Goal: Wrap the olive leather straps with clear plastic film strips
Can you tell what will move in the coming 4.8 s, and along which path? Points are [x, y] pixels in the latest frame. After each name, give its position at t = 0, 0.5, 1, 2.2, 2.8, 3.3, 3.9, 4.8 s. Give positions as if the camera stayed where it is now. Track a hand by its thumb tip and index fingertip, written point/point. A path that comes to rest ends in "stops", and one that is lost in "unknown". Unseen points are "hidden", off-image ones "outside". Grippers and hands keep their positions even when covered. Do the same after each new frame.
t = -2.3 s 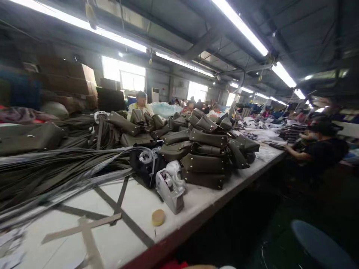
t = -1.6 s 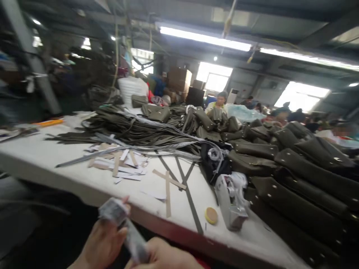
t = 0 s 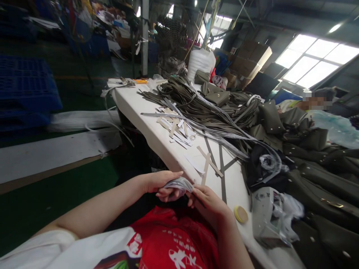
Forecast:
olive strap in clear plastic sleeve: [179, 185] [183, 178] [182, 211] [166, 223] stops
white and tan paper strip: [194, 164] [194, 164] [194, 164] [189, 161] [189, 162] [191, 161] [200, 163] [177, 210]
left hand: [183, 172]/[177, 197] [180, 161]/[189, 178] [189, 193]/[193, 191] [178, 204]/[176, 212] [180, 205]/[177, 212] [180, 205]/[177, 212] [179, 204]/[180, 212] [181, 203]/[177, 214]
right hand: [193, 188]/[189, 199] [187, 180]/[181, 179] [183, 202]/[184, 205] [193, 166]/[193, 168] [194, 166]/[194, 169] [197, 164]/[195, 167] [206, 167]/[199, 171] [178, 219]/[179, 220]

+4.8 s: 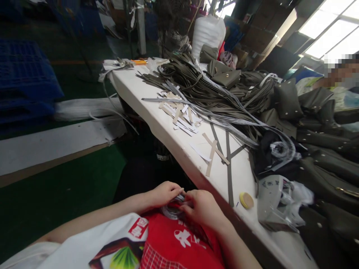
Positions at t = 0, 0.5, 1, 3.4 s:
olive strap in clear plastic sleeve: [175, 207] [178, 207] [183, 202] [203, 198]
white and tan paper strip: [183, 196] [191, 197] [191, 191] [215, 204]
left hand: [187, 190]/[184, 199] [186, 195]/[180, 200] [188, 192]/[184, 196] [209, 194]/[204, 191]
right hand: [184, 205]/[185, 205] [189, 183]/[190, 197] [187, 186]/[188, 194] [276, 230]/[267, 231]

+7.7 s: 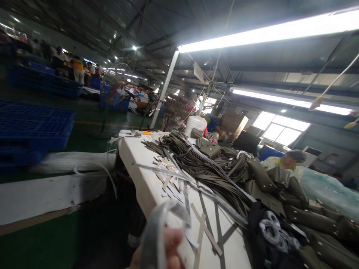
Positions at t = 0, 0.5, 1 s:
olive strap in clear plastic sleeve: hidden [112, 190] [168, 253]

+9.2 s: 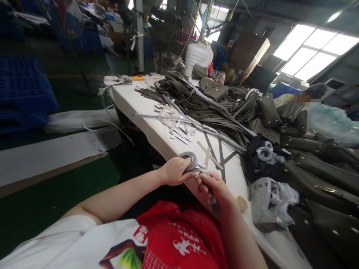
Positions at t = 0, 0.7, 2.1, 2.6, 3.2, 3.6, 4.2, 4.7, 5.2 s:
olive strap in clear plastic sleeve: [190, 162] [186, 169] [176, 210] [177, 212] [176, 215] [178, 212] [185, 199] [184, 204] [190, 192]
white and tan paper strip: [198, 162] [198, 162] [189, 162] [184, 215] [184, 207] [186, 200] [188, 194] [188, 198] [197, 190]
left hand: [196, 170]/[189, 169] [185, 152]/[191, 166] [185, 194]/[183, 203] [187, 194]/[186, 203] [188, 201]/[182, 205] [187, 202]/[181, 205] [190, 196]/[185, 198] [192, 201]/[188, 193] [200, 188]/[200, 187]
right hand: [200, 174]/[197, 183] [192, 172]/[186, 169] [196, 168]/[195, 171] [191, 213]/[196, 221] [188, 198]/[189, 203] [181, 197]/[182, 202] [192, 188]/[186, 191] [190, 196]/[190, 195] [201, 200]/[195, 191]

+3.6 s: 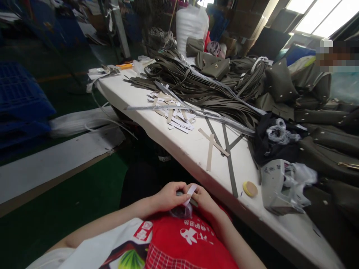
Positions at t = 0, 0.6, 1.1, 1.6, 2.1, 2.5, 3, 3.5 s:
olive strap in clear plastic sleeve: [183, 206] [189, 192] [188, 197] [193, 186] [202, 188] [205, 194] [212, 186] [202, 181]
white and tan paper strip: [190, 194] [193, 186] [192, 191] [201, 183] [204, 186] [209, 193] [215, 189] [203, 182]
piece of clear tape: hidden hidden hidden hidden hidden [298, 206] [246, 194] [205, 186]
left hand: [191, 197]/[185, 199] [194, 189]/[189, 191] [196, 194]/[192, 186] [204, 182]/[204, 179] [208, 182]/[204, 180] [214, 188]/[209, 189] [217, 186]/[214, 183] [204, 181]/[205, 176]
right hand: [185, 191]/[187, 195] [195, 181]/[190, 184] [194, 189]/[194, 188] [205, 193]/[198, 185] [305, 198]/[296, 201] [304, 209]/[294, 209] [248, 200]/[240, 198] [206, 187]/[203, 193]

